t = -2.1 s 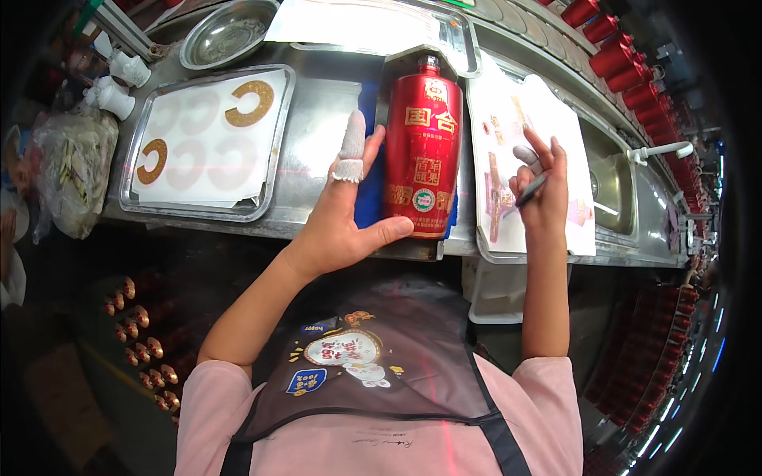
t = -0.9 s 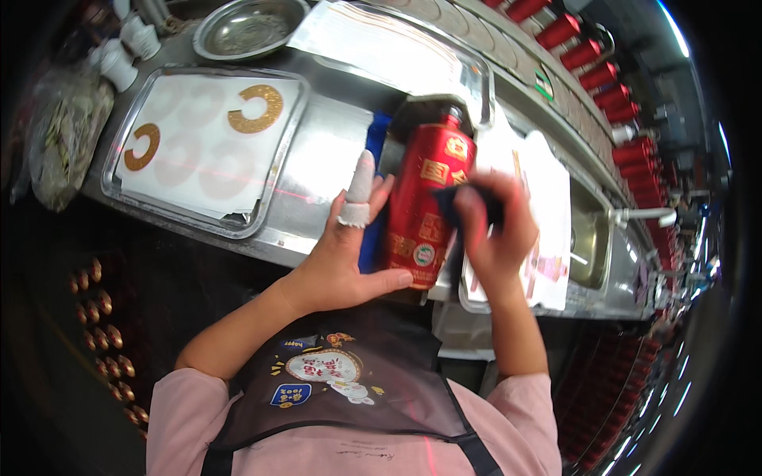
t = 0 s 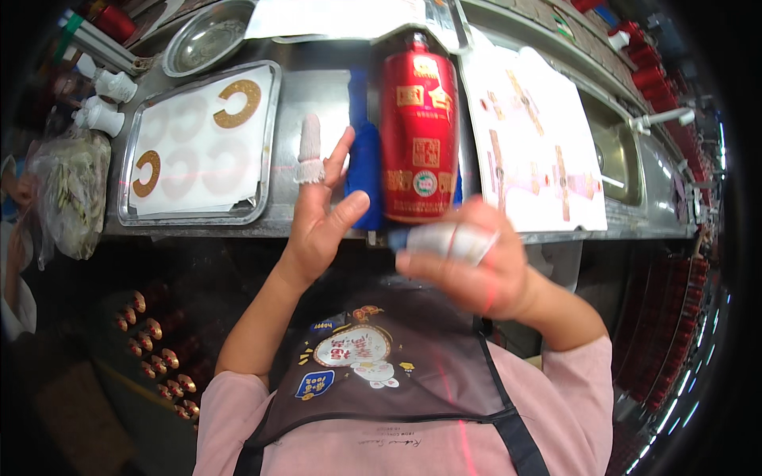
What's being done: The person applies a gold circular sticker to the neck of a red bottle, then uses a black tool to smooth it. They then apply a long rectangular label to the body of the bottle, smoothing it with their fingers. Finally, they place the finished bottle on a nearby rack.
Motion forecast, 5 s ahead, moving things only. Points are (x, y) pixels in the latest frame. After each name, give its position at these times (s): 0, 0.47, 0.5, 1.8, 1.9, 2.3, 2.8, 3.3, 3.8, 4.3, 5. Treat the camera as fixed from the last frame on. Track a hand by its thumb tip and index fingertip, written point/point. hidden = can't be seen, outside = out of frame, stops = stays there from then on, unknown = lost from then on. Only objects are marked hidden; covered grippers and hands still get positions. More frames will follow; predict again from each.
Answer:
black scraper: (405, 240) (408, 232) (424, 201) (461, 198) (493, 176) (440, 208) (471, 201) (397, 173) (426, 231) (478, 49) (476, 105)
left hand: (368, 197)/(348, 128) (355, 199)/(342, 132) (358, 200)/(346, 132) (413, 215)/(400, 117) (414, 212)/(398, 129) (416, 209)/(398, 121) (426, 233)/(427, 174) (403, 227)/(371, 167) (406, 235)/(372, 156) (423, 218)/(414, 155) (414, 218)/(391, 139)
right hand: (415, 262)/(405, 247) (434, 250)/(422, 240) (442, 239)/(432, 228) (459, 186)/(477, 175) (492, 164)/(505, 162) (423, 203)/(437, 195) (451, 204)/(474, 193) (395, 199)/(384, 193) (429, 250)/(426, 254) (457, 54)/(471, 48) (458, 127)/(470, 116)

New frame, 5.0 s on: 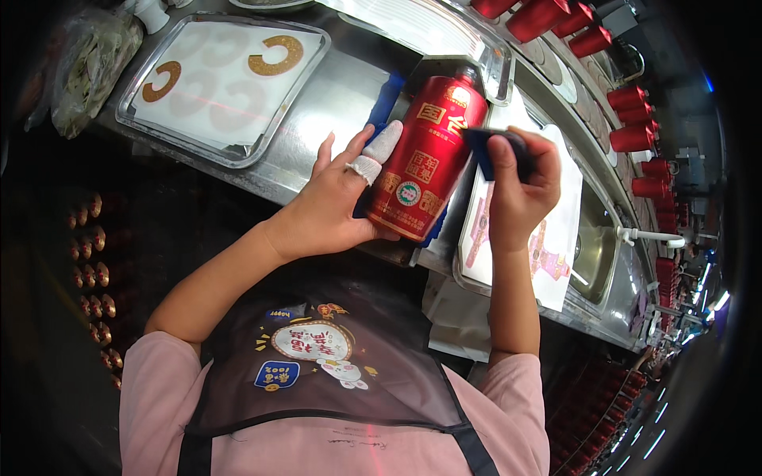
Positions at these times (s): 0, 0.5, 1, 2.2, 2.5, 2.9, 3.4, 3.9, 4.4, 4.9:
red bottle with gold labels: (429, 155) (410, 145) (410, 130) (208, 230) (121, 328) (126, 320) (125, 321) hidden hidden hidden
black scraper: (495, 152) (427, 241) (418, 204) (255, 175) (219, 171) (275, 172) (281, 194) (354, 212) hidden hidden
left hand: (392, 231)/(404, 151) (365, 230)/(375, 147) (349, 234)/(344, 159) (153, 162)/(152, 162) (114, 325)/(113, 330) (119, 324)/(117, 327) (119, 324)/(121, 330) (147, 84)/(138, 72) outside outside
right hand: (470, 165)/(486, 160) (420, 235)/(441, 230) (409, 217)/(431, 203) (303, 261)/(262, 189) (258, 226)/(203, 149) (297, 214)/(258, 138) (294, 231)/(265, 168) (321, 220)/(323, 148) (474, 199)/(495, 174) (480, 182)/(504, 145)

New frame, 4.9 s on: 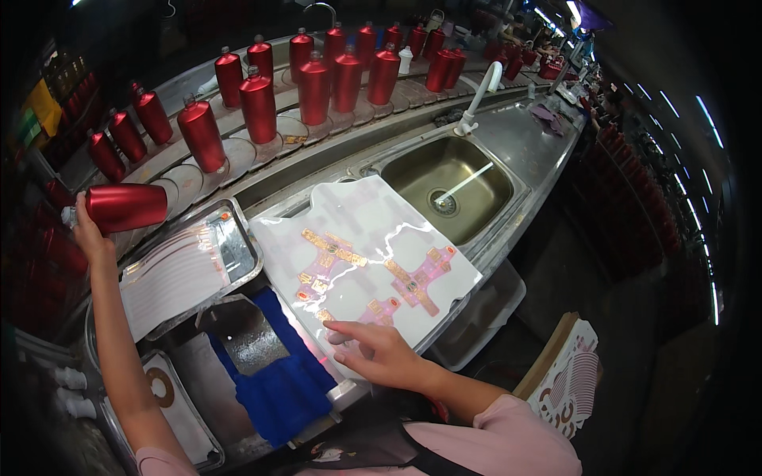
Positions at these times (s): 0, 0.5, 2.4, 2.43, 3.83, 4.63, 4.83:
plain red bottle: (123, 207) (122, 199) (159, 229) (159, 229) (159, 229) hidden hidden
plain red bottle: hidden (69, 246) (155, 380) (161, 386) (201, 409) (189, 420) (189, 420)
gold C-shaped sticker: (174, 391) (174, 391) (174, 391) (174, 391) (145, 394) (126, 413) (134, 420)
left hand: (80, 194)/(86, 192) (106, 158)/(104, 164) (93, 363)/(100, 350) (104, 367)/(109, 353) (141, 411)/(125, 417) (114, 418)/(109, 418) (123, 432)/(107, 426)
right hand: (340, 357)/(326, 319) (352, 369)/(339, 338) (274, 394)/(243, 366) (272, 397)/(239, 371) (249, 418)/(216, 366) (273, 463)/(233, 437) outside/(206, 462)

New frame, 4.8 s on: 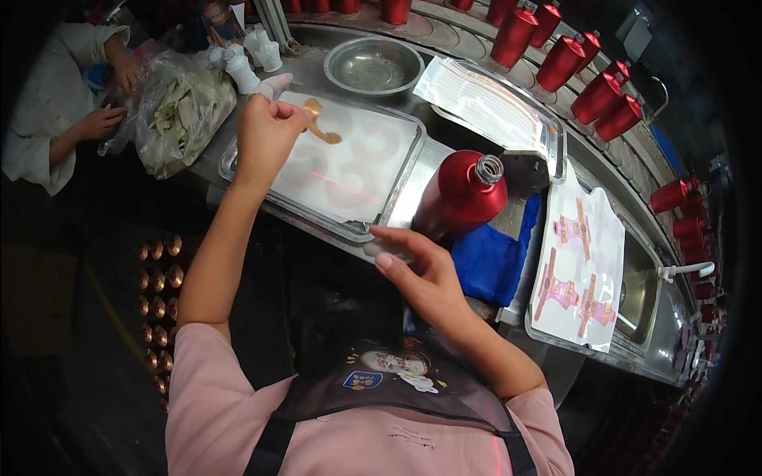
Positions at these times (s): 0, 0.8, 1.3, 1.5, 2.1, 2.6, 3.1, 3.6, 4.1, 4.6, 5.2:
black scraper: hidden (502, 260) (489, 258) (491, 252) (490, 255) (489, 255) (492, 251) (492, 253) (492, 255) (493, 252) (489, 247)
gold C-shaped sticker: (319, 123) (482, 207) (476, 201) (474, 199) (475, 201) (469, 201) (468, 202) (468, 201) (469, 203) (474, 202) (472, 194)
left hand: (309, 114)/(290, 93) (448, 217)/(431, 169) (451, 185)/(449, 148) (448, 181)/(448, 147) (452, 192)/(449, 148) (446, 182)/(448, 148) (454, 193)/(447, 147) (457, 201)/(447, 147) (454, 188)/(452, 149) (456, 198)/(436, 146) (448, 206)/(439, 172)
right hand: (382, 260)/(377, 227) (500, 201)/(525, 155) (486, 200)/(528, 151) (488, 195)/(522, 147) (487, 196)/(521, 148) (494, 192)/(520, 149) (490, 196)/(514, 148) (487, 197)/(509, 149) (484, 194)/(511, 146) (479, 197)/(509, 147) (478, 190)/(507, 143)

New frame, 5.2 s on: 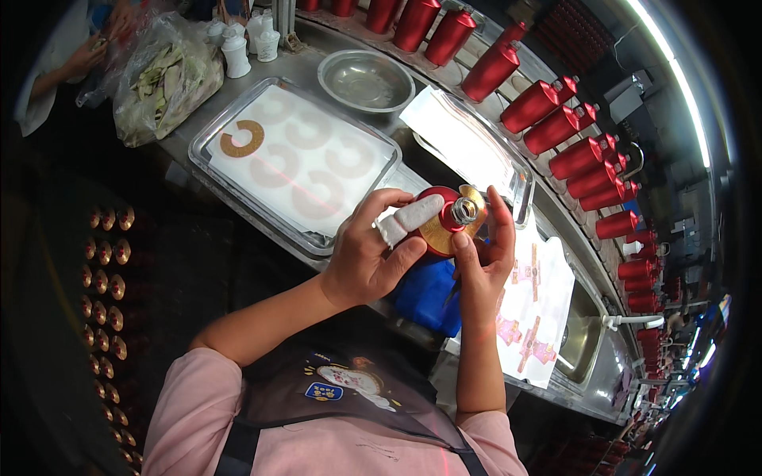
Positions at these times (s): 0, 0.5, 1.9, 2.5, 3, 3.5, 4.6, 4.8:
black scraper: (455, 286) (451, 283) (451, 286) (453, 292) (446, 305) (439, 320) (432, 313) (424, 312)
plain red bottle: (438, 226) (430, 229) (419, 237) (423, 238) (416, 244) stops
gold C-shaped sticker: (450, 236) (433, 231) (422, 240) (425, 240) (417, 248) (420, 251) (419, 250) (413, 249)
left hand: (428, 245)/(422, 209) (435, 276)/(437, 237) (419, 278)/(436, 194) (431, 250)/(442, 203) (415, 259)/(436, 211) (420, 261)/(432, 214) stops
right hand: (455, 232)/(489, 191) (463, 224)/(481, 188) (452, 232)/(478, 189) (457, 237)/(477, 201) (432, 245)/(443, 220) (430, 259)/(446, 228) (436, 248)/(442, 225) (442, 241)/(441, 226)

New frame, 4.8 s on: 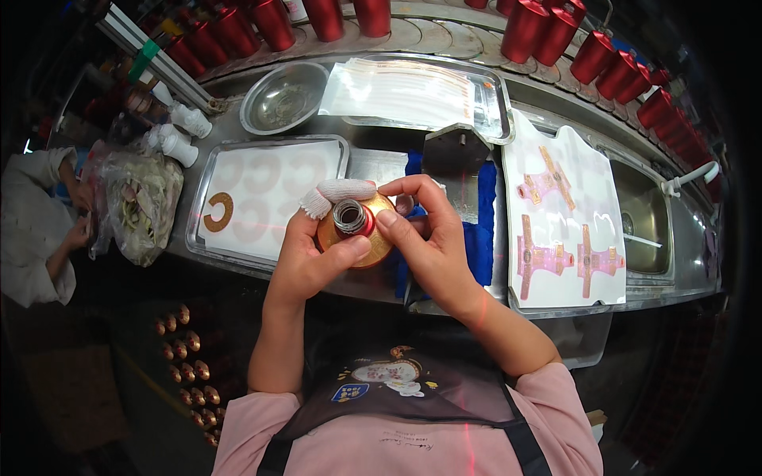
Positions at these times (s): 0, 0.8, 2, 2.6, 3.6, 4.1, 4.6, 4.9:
black scraper: (408, 292) (442, 205) (363, 233) (378, 224) (380, 243) (390, 247) (326, 288) (384, 270)
plain red bottle: (356, 233) (365, 233) (361, 215) (349, 210) (368, 216) stops
gold C-shaped sticker: (361, 238) (368, 241) (360, 212) (349, 207) (369, 217) (376, 213) (374, 223) (375, 221)
left hand: (363, 244)/(367, 190) (381, 274)/(367, 198) (388, 219)/(334, 179) (376, 253)/(331, 164) (398, 238)/(338, 178) (408, 246)/(368, 177) (401, 248)/(350, 187) (406, 243)/(347, 186)
right hand: (390, 213)/(388, 196) (413, 195)/(424, 172) (372, 248)/(347, 246) (373, 238)/(365, 227) (373, 248)/(368, 240) (383, 252)/(375, 243) (359, 291)/(329, 289) (378, 280)/(364, 275)

